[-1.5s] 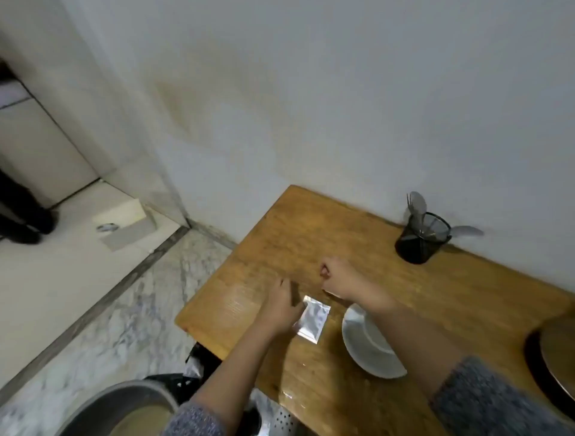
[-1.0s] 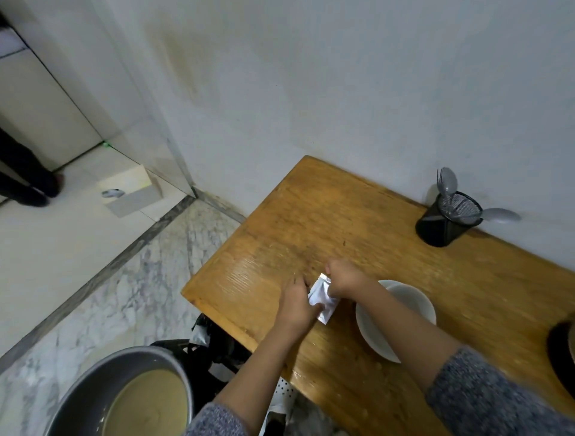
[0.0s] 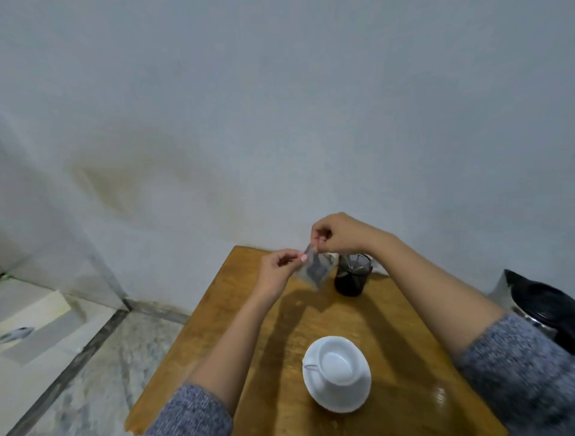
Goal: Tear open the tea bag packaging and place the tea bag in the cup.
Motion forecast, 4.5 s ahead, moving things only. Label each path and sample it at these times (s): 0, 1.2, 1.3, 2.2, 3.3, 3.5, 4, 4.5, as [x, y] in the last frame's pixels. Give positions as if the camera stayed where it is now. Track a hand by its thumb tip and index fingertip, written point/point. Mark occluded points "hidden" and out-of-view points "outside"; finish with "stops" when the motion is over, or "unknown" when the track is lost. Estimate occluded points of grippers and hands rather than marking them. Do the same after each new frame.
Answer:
silver foil sachet: [315, 267] [328, 270] [329, 270] [338, 263] [335, 270] [331, 270] [297, 261] [236, 276]
left hand: [306, 260]/[306, 256] [327, 247]/[330, 249] [330, 247]/[332, 251] [336, 243]/[341, 246] [337, 250]/[343, 257] [331, 253]/[340, 256] [296, 239]/[302, 242] [230, 260]/[235, 260]
right hand: [319, 247]/[314, 249] [337, 250]/[334, 250] [340, 250]/[337, 249] [343, 244]/[335, 245] [343, 248]/[340, 251] [338, 248]/[333, 249] [316, 273]/[314, 275] [288, 320]/[277, 326]

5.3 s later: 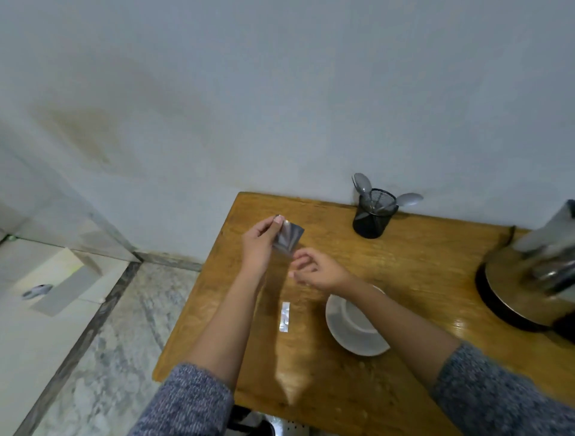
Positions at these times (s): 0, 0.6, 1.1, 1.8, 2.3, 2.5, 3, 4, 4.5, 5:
silver foil sachet: [287, 236] [399, 240] [384, 292] [366, 297] [366, 295] [366, 295] [370, 298] [288, 299] [284, 334] [281, 331]
left hand: [281, 219]/[283, 217] [382, 244]/[382, 242] [372, 281]/[376, 277] [355, 296]/[356, 294] [354, 292]/[354, 288] [356, 294]/[357, 291] [359, 295]/[360, 294] [276, 311]/[281, 309] [274, 340]/[271, 332] [335, 301]/[346, 303]
right hand: [288, 275]/[289, 260] [409, 235]/[415, 238] [386, 280]/[397, 284] [373, 296]/[391, 301] [373, 298]/[389, 300] [373, 298]/[385, 301] [376, 295]/[393, 301] [301, 300]/[301, 293] [299, 333]/[291, 318] [488, 223]/[477, 212]

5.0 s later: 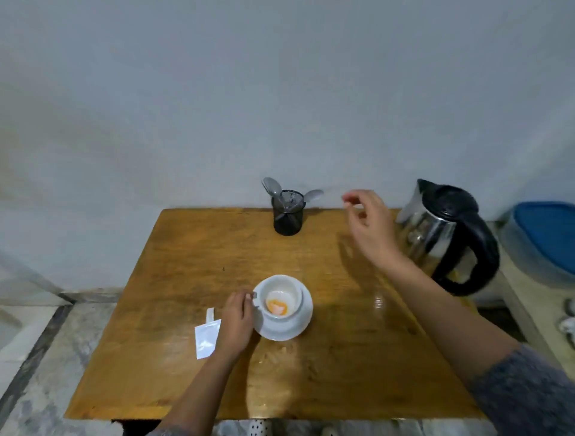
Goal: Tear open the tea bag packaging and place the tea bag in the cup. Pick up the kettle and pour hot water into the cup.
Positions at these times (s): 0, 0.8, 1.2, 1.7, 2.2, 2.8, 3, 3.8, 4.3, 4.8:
steel electric kettle with black handle: [442, 234] [437, 237] [436, 235] [426, 218] [354, 272] [355, 299] [354, 304] [356, 305] [354, 304] [351, 303]
left hand: [248, 295]/[259, 296] [260, 304]/[263, 302] [260, 307]/[267, 300] [264, 308]/[272, 300] [259, 302]/[269, 296] [258, 300]/[265, 292] stops
right hand: [348, 204]/[340, 196] [501, 251]/[479, 255] [495, 247]/[481, 250] [495, 194]/[479, 210] [407, 226]/[401, 251] [387, 239]/[398, 271] [383, 243]/[393, 273] [382, 242]/[393, 273] [377, 240]/[388, 269] [371, 239]/[382, 266]

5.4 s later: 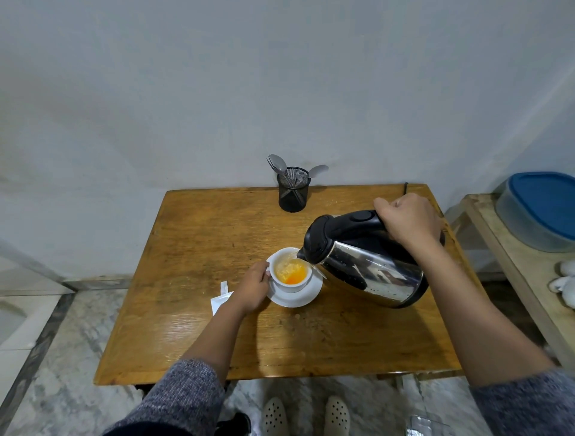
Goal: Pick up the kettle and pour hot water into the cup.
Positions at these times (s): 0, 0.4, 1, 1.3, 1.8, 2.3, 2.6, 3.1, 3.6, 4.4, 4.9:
steel electric kettle with black handle: [365, 260] [364, 260] [365, 258] [366, 258] [364, 259] [363, 259] [363, 260] [362, 260] [374, 259] [411, 246] [467, 206]
right hand: [381, 200]/[393, 223] [380, 202]/[390, 223] [384, 200]/[395, 223] [384, 200]/[394, 223] [382, 201]/[392, 224] [378, 201]/[389, 223] [378, 202]/[389, 223] [375, 202]/[387, 224] [400, 201]/[412, 225] [484, 214]/[473, 228] [546, 217]/[534, 220]

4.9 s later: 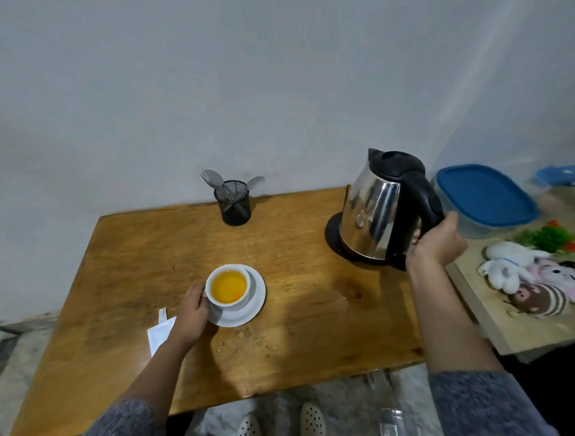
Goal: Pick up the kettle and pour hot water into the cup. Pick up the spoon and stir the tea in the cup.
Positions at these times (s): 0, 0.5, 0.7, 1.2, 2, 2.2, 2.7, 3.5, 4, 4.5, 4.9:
steel electric kettle with black handle: [385, 209] [370, 210] [368, 207] [361, 209] [364, 210] [371, 209] [370, 210] [384, 206] stops
metal spoon: [220, 186] [220, 186] [220, 186] [220, 186] [220, 186] [220, 186] [220, 186] [220, 186] [222, 185] [205, 159] [213, 220]
right hand: [448, 214]/[436, 218] [427, 218]/[421, 225] [425, 213]/[416, 219] [418, 206]/[415, 215] [428, 206]/[423, 213] [432, 209]/[425, 214] [437, 209]/[429, 213] [256, 193]/[251, 192] [229, 196]/[234, 193] [211, 162]/[211, 164] [231, 220]/[227, 225]

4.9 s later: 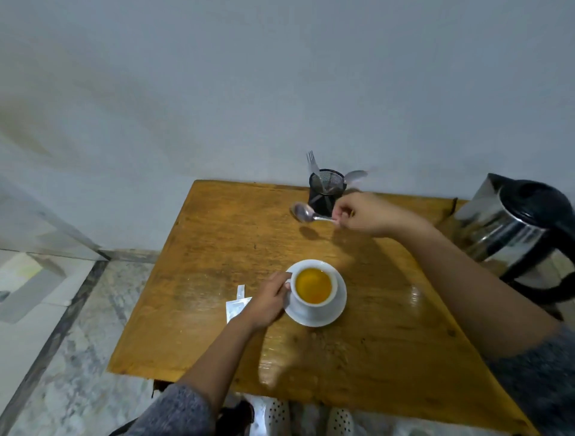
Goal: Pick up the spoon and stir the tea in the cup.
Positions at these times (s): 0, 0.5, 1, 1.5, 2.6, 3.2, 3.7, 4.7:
metal spoon: [317, 217] [323, 289] [309, 277] [320, 286] [311, 284] [321, 284] [318, 273] [318, 278]
right hand: [338, 221]/[334, 226] [337, 279]/[345, 284] [310, 267]/[307, 269] [323, 281]/[325, 292] [310, 270]/[307, 272] [318, 270]/[316, 273] [314, 263]/[311, 265] [317, 266]/[313, 268]

